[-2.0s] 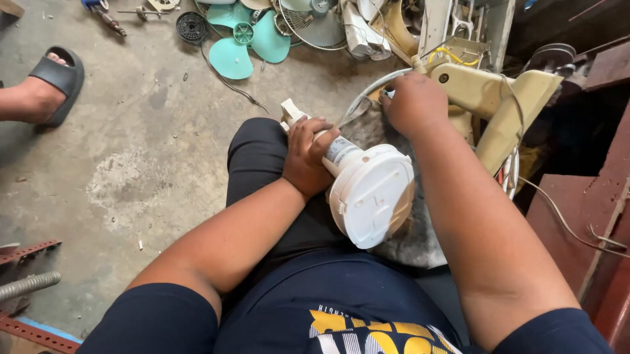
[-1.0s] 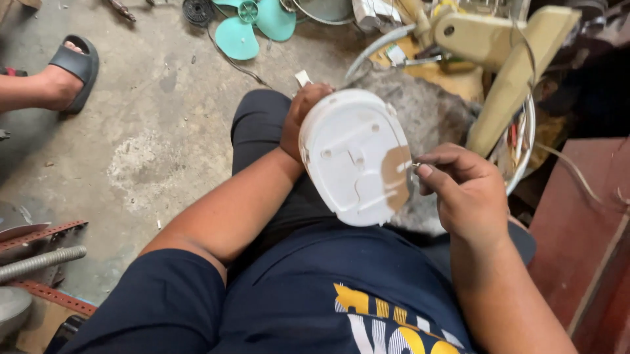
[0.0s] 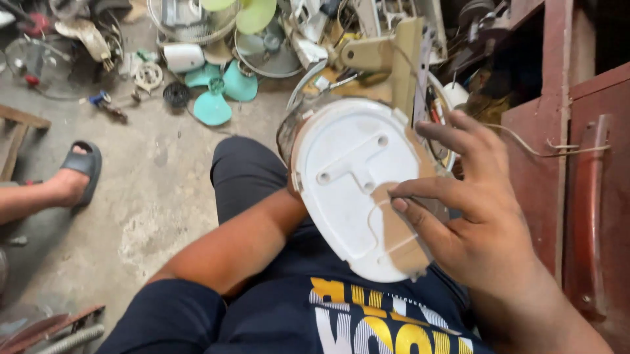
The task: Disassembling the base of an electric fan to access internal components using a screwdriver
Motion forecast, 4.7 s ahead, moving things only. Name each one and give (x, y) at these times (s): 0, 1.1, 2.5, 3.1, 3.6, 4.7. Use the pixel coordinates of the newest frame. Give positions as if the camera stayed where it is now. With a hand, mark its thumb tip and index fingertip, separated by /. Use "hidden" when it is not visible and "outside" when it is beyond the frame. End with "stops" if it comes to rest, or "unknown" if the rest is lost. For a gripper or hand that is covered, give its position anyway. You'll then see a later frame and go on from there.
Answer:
white plastic fan base with column: (364, 187) (355, 172) (257, 145) (293, 169) (307, 149) (316, 134)
small metal screw: (391, 197) (360, 177) (241, 143) (291, 171) (307, 146) (316, 132)
left hand: (346, 136)/(346, 115) (322, 125)/(319, 108) (302, 115)/(296, 101) (254, 133)/(249, 124) (242, 162)/(237, 155) (294, 172)/(291, 165)
right hand: (397, 201)/(397, 188) (369, 184)/(366, 174) (405, 114)/(411, 105) (326, 98)/(326, 89) (313, 83)/(320, 80) (386, 200)/(382, 189)

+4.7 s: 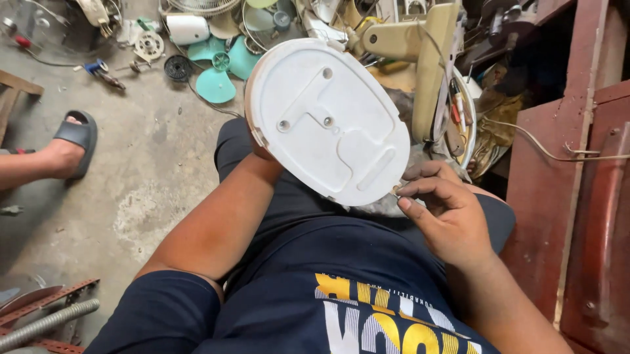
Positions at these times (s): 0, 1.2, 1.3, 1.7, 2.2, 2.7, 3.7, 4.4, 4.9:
white plastic fan base with column: (328, 123) (328, 138) (316, 139) (311, 142) (322, 146) (323, 140) (386, 150) (395, 164) (405, 156)
green-handled screwdriver: (379, 65) (379, 65) (379, 65) (379, 65) hidden hidden (477, 222) (433, 258) (421, 257)
small metal screw: (328, 121) (329, 141) (314, 140) (307, 136) (321, 140) (323, 132) (381, 134) (395, 152) (405, 145)
small metal screw: (397, 191) (395, 208) (383, 204) (356, 201) (356, 200) (356, 199) (419, 259) (419, 265) (411, 262)
left hand: (302, 162)/(299, 154) (318, 172)/(317, 165) (317, 171)/(316, 164) (316, 128)/(315, 122) (297, 117)/(295, 111) (292, 114)/(291, 108) (347, 125)/(352, 104) (322, 93)/(341, 77) (392, 194)/(348, 127)
right hand: (404, 200)/(401, 188) (397, 206)/(410, 203) (389, 205)/(398, 199) (373, 128)/(383, 117) (355, 97)/(355, 86) (343, 80)/(338, 83) (501, 207)/(505, 163) (440, 203)/(469, 165) (446, 209)/(466, 168)

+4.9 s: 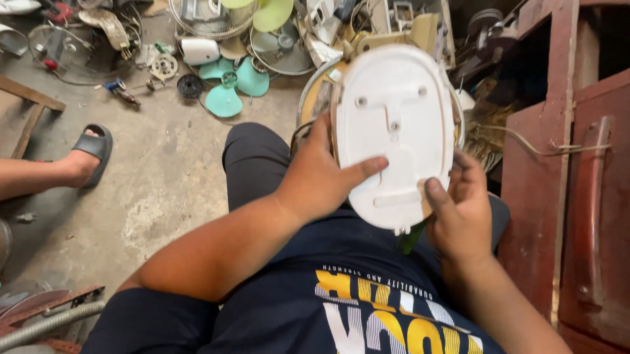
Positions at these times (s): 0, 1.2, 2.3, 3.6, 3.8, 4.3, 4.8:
white plastic fan base with column: (394, 136) (398, 59) (379, 28) (332, 72) (330, 77) stops
green-handled screwdriver: (413, 232) (426, 183) (529, 170) (467, 175) (448, 170) (429, 166) (422, 164)
small metal screw: (394, 126) (399, 33) outside (340, 64) (338, 70) stops
small metal screw: (403, 231) (418, 153) (392, 109) (367, 152) (362, 150) (357, 150) (355, 147)
left hand: (382, 162)/(343, 111) (403, 141)/(386, 109) (371, 86)/(355, 61) (353, 150)/(310, 117) stops
right hand: (433, 183)/(451, 151) (437, 118)/(461, 81) (495, 172)/(483, 141) (485, 178)/(556, 158) (466, 175)/(538, 174) (443, 172)/(495, 162) (451, 180)/(494, 160)

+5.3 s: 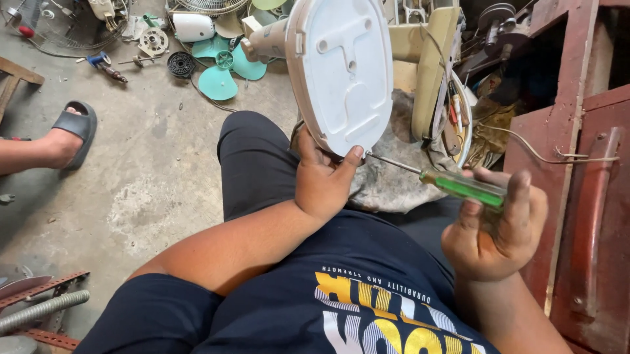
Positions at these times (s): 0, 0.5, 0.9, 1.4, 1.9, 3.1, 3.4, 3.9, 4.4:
white plastic fan base with column: (341, 73) (337, 72) (341, 75) (341, 74) (346, 75) (353, 78) (345, 79) (353, 84) (360, 92)
green-handled screwdriver: (435, 179) (435, 174) (435, 182) (435, 180) (437, 180) (436, 182) (434, 181) (433, 182) (520, 170)
small metal screw: (351, 65) (347, 65) (352, 68) (352, 67) (358, 73) (366, 81) (356, 75) (364, 81) (368, 86)
small metal screw: (367, 152) (366, 154) (369, 156) (368, 156) (369, 160) (371, 160) (369, 159) (372, 164) (373, 169)
left hand: (356, 151)/(311, 117) (354, 151)/(311, 118) (356, 154)/(312, 118) (355, 153)/(310, 116) (357, 158)/(312, 119) (357, 160)/(321, 124) (357, 156)/(314, 122) (358, 159)/(328, 130) (362, 164)/(333, 129)
right hand: (480, 199)/(525, 179) (467, 200)/(529, 163) (465, 196)/(488, 162) (458, 188)/(484, 156) (459, 188)/(482, 157) (446, 202)/(472, 158) (445, 186)/(469, 164) (438, 194)/(457, 181) (541, 182)/(587, 182)

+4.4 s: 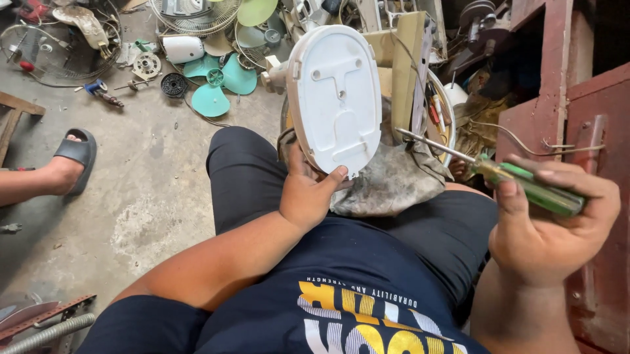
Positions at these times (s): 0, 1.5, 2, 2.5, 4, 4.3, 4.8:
white plastic fan base with column: (335, 100) (354, 124) (359, 128) (362, 129) (364, 130) (363, 128) (354, 127)
green-handled screwdriver: (487, 168) (419, 156) (414, 160) (423, 156) (427, 158) (424, 156) (410, 152)
small metal screw: (342, 94) (363, 126) (364, 130) (370, 130) (373, 131) (372, 130) (363, 126)
left hand: (342, 171)/(312, 138) (344, 192)/(323, 161) (344, 193)/(324, 170) (345, 194)/(326, 162) (345, 195)/(328, 163) (346, 194)/(328, 162) (342, 192)/(323, 157)
right hand: (508, 179)/(552, 177) (446, 172)/(472, 142) (450, 167)/(479, 143) (466, 161)/(496, 130) (455, 159)/(480, 138) (452, 161)/(480, 134) (434, 170)/(448, 143)

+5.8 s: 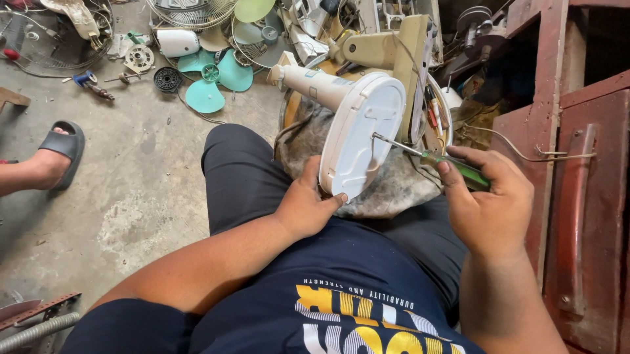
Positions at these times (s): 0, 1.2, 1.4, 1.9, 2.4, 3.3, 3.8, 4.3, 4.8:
white plastic fan base with column: (360, 134) (317, 90) (315, 97) (322, 105) (319, 103) (372, 115) (387, 99) (411, 126) (376, 125)
green-handled screwdriver: (431, 158) (431, 153) (398, 160) (390, 162) (389, 162) (389, 162) (389, 162) (389, 162) hidden
small metal screw: (375, 135) (326, 89) (326, 91) (332, 99) (328, 90) (378, 127) hidden hidden hidden
left hand: (343, 197)/(328, 163) (319, 164)/(289, 139) (317, 164)/(288, 137) (320, 169)/(295, 139) (318, 164)/(293, 135) (338, 189)/(318, 164) (341, 178)/(330, 141) (366, 202)/(371, 158) (353, 106)/(330, 88)
right hand: (443, 160)/(452, 150) (448, 150)/(449, 146) (401, 161)/(404, 152) (410, 166)/(410, 157) (402, 229)/(410, 223) (453, 154)/(466, 143) (424, 172)/(477, 83) (430, 132)/(446, 86) (415, 135)/(409, 108)

